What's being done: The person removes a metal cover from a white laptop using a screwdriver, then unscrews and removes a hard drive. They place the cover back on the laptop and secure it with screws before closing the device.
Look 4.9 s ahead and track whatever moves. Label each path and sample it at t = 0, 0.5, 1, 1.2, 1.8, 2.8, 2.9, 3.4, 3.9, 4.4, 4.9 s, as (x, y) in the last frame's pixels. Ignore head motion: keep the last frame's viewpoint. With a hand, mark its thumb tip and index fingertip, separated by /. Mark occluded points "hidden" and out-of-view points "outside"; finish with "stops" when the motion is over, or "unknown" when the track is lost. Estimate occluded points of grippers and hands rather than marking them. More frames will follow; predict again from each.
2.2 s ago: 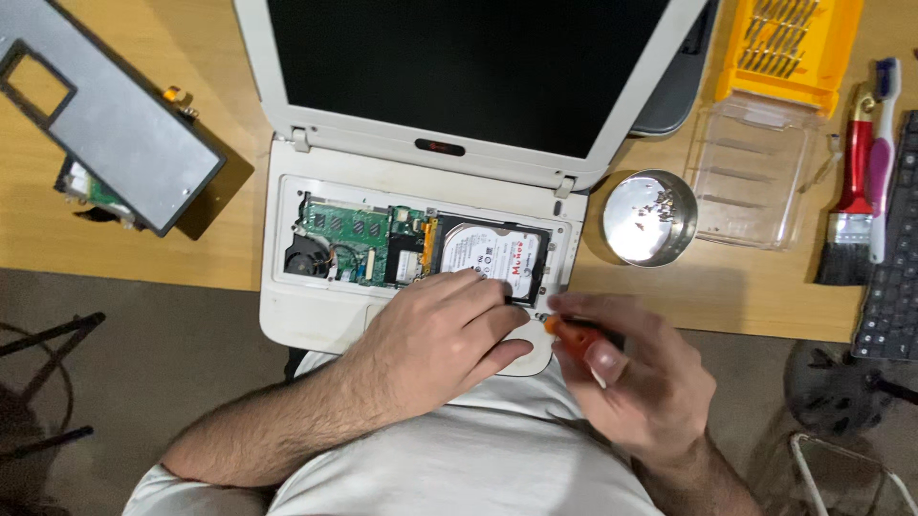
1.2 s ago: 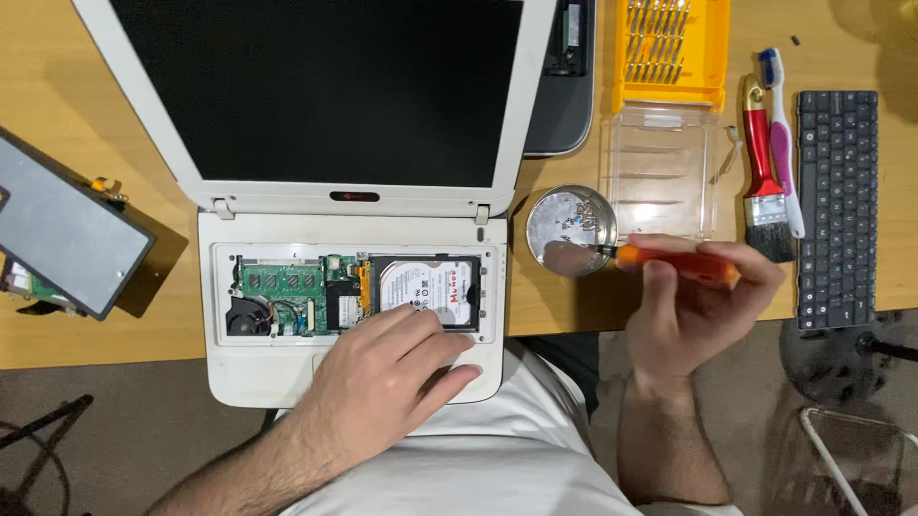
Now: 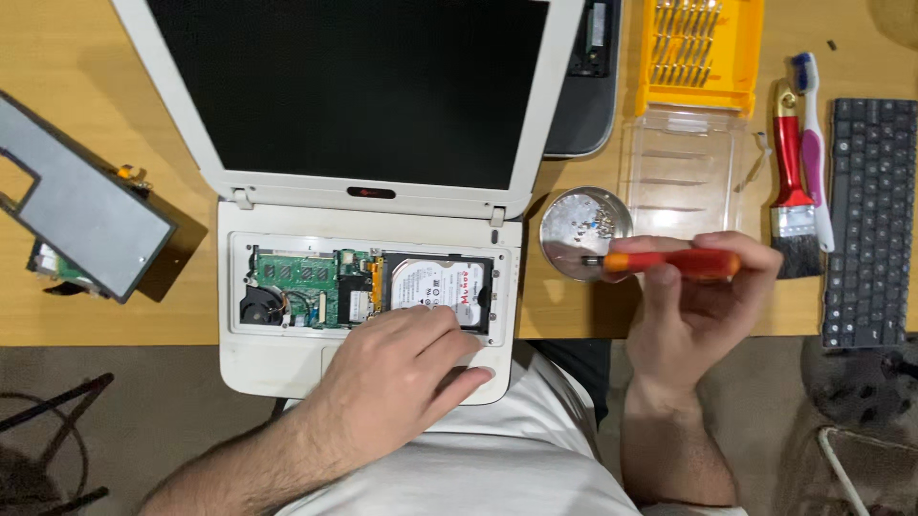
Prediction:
red and orange screwdriver: (666, 262) (580, 276) (570, 279) (568, 278) (568, 270) (578, 272) (578, 273) (584, 275) (592, 275) (586, 275) (584, 273)
left hand: (490, 372)/(470, 354) (501, 340)/(482, 289) (503, 336)/(484, 276) (504, 337)/(484, 279) (504, 337)/(483, 278) (509, 327)/(493, 251) (509, 325)/(493, 250) (507, 324)/(491, 254) (523, 331)/(496, 253) (515, 330)/(491, 256) (528, 334)/(497, 254)
right hand: (664, 259)/(698, 253) (564, 271)/(610, 266) (552, 279)/(603, 269) (552, 278)/(599, 269) (551, 265)/(599, 255) (566, 269)/(611, 262) (565, 268)/(611, 262) (570, 270)/(618, 264) (578, 268)/(627, 265) (573, 269)/(619, 263) (570, 269)/(617, 262)

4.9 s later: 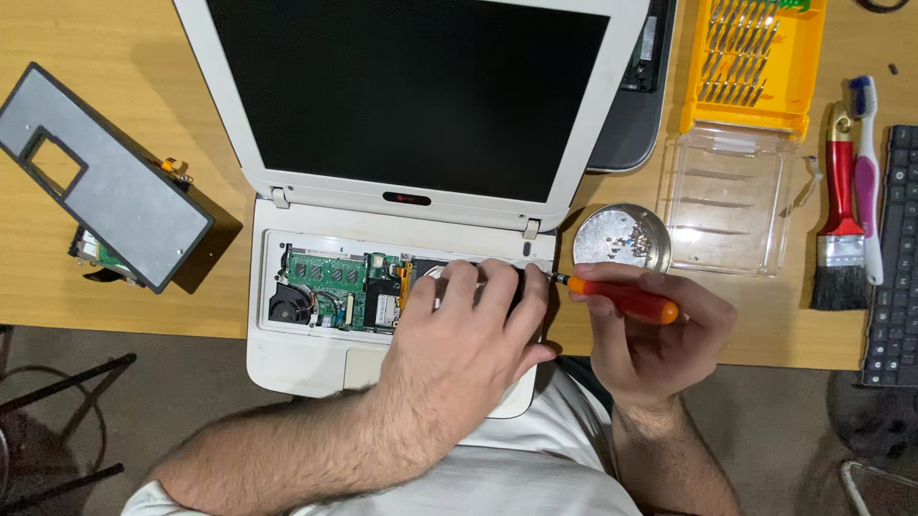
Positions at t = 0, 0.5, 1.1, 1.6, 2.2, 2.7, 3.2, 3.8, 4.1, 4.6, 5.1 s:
red and orange screwdriver: (618, 297) (617, 299) (619, 298) (620, 297) (618, 296) (601, 294) (602, 292) (583, 272) (561, 277) stops
left hand: (552, 352)/(526, 269) (546, 354)/(525, 270) (545, 346)/(529, 274) (548, 347)/(529, 272) (535, 357)/(525, 273) (532, 356)/(521, 283) (531, 357)/(522, 283) (531, 357)/(522, 283) (532, 359)/(522, 283) (532, 359)/(522, 284) (523, 352)/(504, 288)
right hand: (603, 291)/(654, 288) (602, 294)/(651, 291) (606, 292)/(655, 292) (606, 291)/(654, 290) (604, 293)/(651, 292) (587, 289)/(635, 287) (587, 288)/(635, 281) (557, 282)/(610, 258) (560, 278)/(585, 265) (559, 271)/(578, 269) (545, 275)/(585, 258)

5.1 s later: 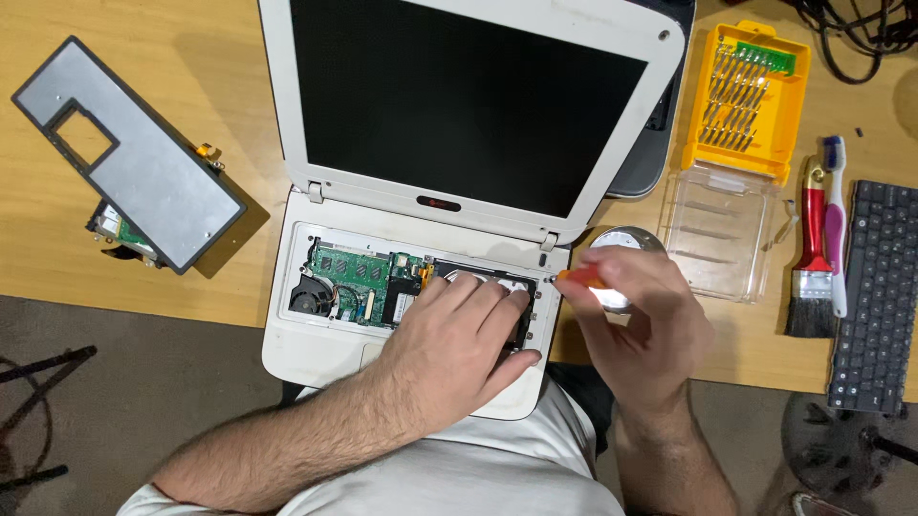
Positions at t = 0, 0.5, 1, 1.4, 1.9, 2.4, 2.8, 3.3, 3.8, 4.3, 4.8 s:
right hand: (566, 283)/(613, 267) (571, 291)/(592, 277) (588, 281)/(622, 270) (581, 290)/(595, 269) (576, 288)/(601, 279) (563, 287)/(603, 286) (573, 278)/(616, 275) (600, 278)/(618, 255) (582, 290)/(603, 289) (586, 292)/(616, 276) (588, 290)/(607, 275)

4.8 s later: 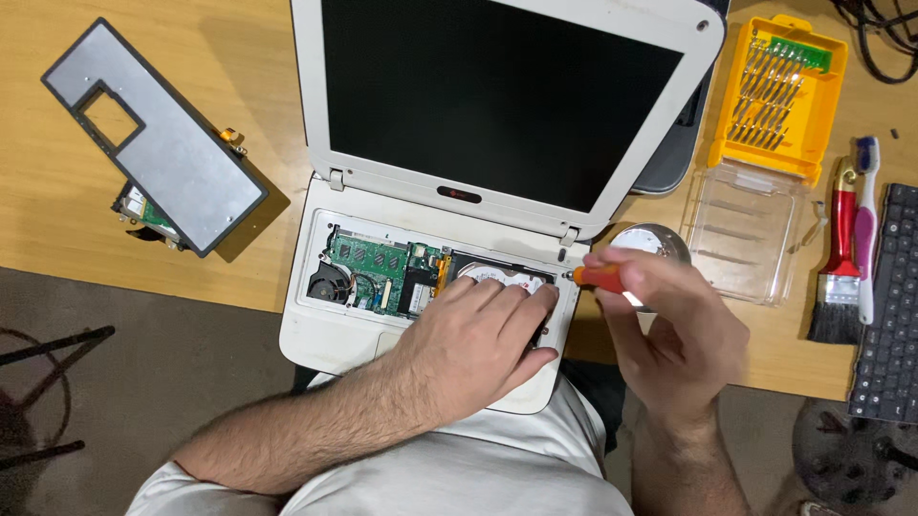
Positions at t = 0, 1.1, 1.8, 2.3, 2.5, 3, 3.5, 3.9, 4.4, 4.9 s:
red and orange screwdriver: (600, 277) (608, 283) (735, 294) (726, 288) (740, 294) (559, 275) (358, 204) (374, 233) (388, 231) (387, 235)
white laptop: (459, 193) (459, 193) (459, 193) (459, 193) (459, 193) (468, 187) (484, 176) (472, 203) (479, 207) (478, 211)
left hand: (554, 354)/(550, 293) (537, 393)/(538, 409) (549, 382)/(562, 394) (567, 384)/(562, 403) (567, 391)/(563, 410) (414, 376)/(389, 382) (321, 292)/(304, 271) (318, 332)/(306, 321) (348, 292)/(325, 267) (343, 284)/(335, 273)
right hand: (609, 285)/(631, 270) (606, 287)/(661, 287) (725, 284)/(798, 307) (715, 280)/(790, 303) (747, 285)/(815, 313) (567, 273)/(620, 241) (361, 213)/(377, 160) (382, 241)/(398, 199) (393, 237)/(416, 195) (392, 245)/(411, 200)

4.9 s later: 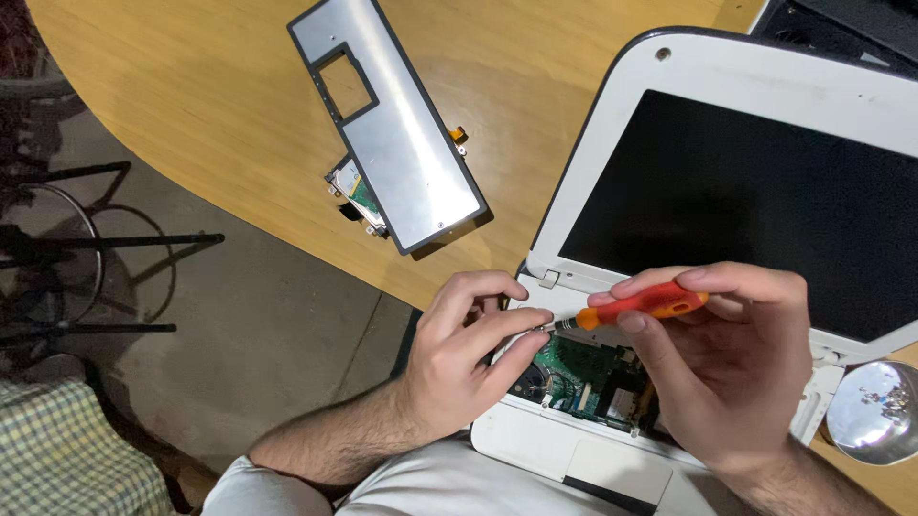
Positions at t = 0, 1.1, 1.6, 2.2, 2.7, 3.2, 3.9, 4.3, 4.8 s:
red and orange screwdriver: (637, 307) (606, 355) (598, 348) (587, 346) (570, 345) (539, 338) (553, 348) stops
left hand: (542, 326)/(542, 315) (536, 321)/(540, 313) (510, 332)/(510, 335) (508, 325)/(512, 331) (504, 324)/(512, 331) (503, 328)/(510, 330) (512, 336)/(510, 328) (551, 353)/(555, 325) (547, 340)/(535, 311)
right hand: (632, 315)/(693, 285) (586, 379)/(625, 382) (575, 373)/(626, 356) (566, 365)/(602, 363) (566, 362)/(588, 346) (537, 362)/(520, 338) (541, 367)/(555, 361) (555, 371)/(549, 358) (554, 383)/(556, 355)

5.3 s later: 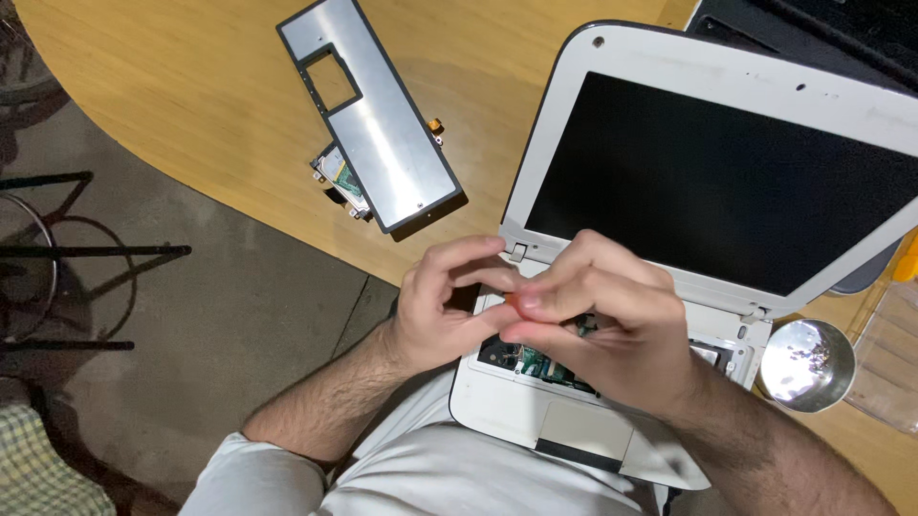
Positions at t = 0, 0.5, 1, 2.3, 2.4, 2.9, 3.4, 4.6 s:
red and orange screwdriver: (515, 301) (515, 300) (522, 299) (516, 309) (521, 312) (701, 405) outside (907, 467)
white laptop: (658, 257) (658, 257) (658, 257) (658, 257) (658, 257) (674, 265) stops
left hand: (529, 319)/(499, 245) (515, 306)/(507, 248) (522, 310)/(504, 247) (517, 308)/(508, 246) (512, 305)/(506, 247) (503, 363)/(502, 315) (530, 341)/(522, 339) (527, 340)/(521, 339)
right hand: (506, 343)/(525, 309) (517, 321)/(516, 303) (512, 331)/(516, 315) (509, 336)/(517, 312) (511, 328)/(506, 302) (741, 443)/(737, 383) outside outside

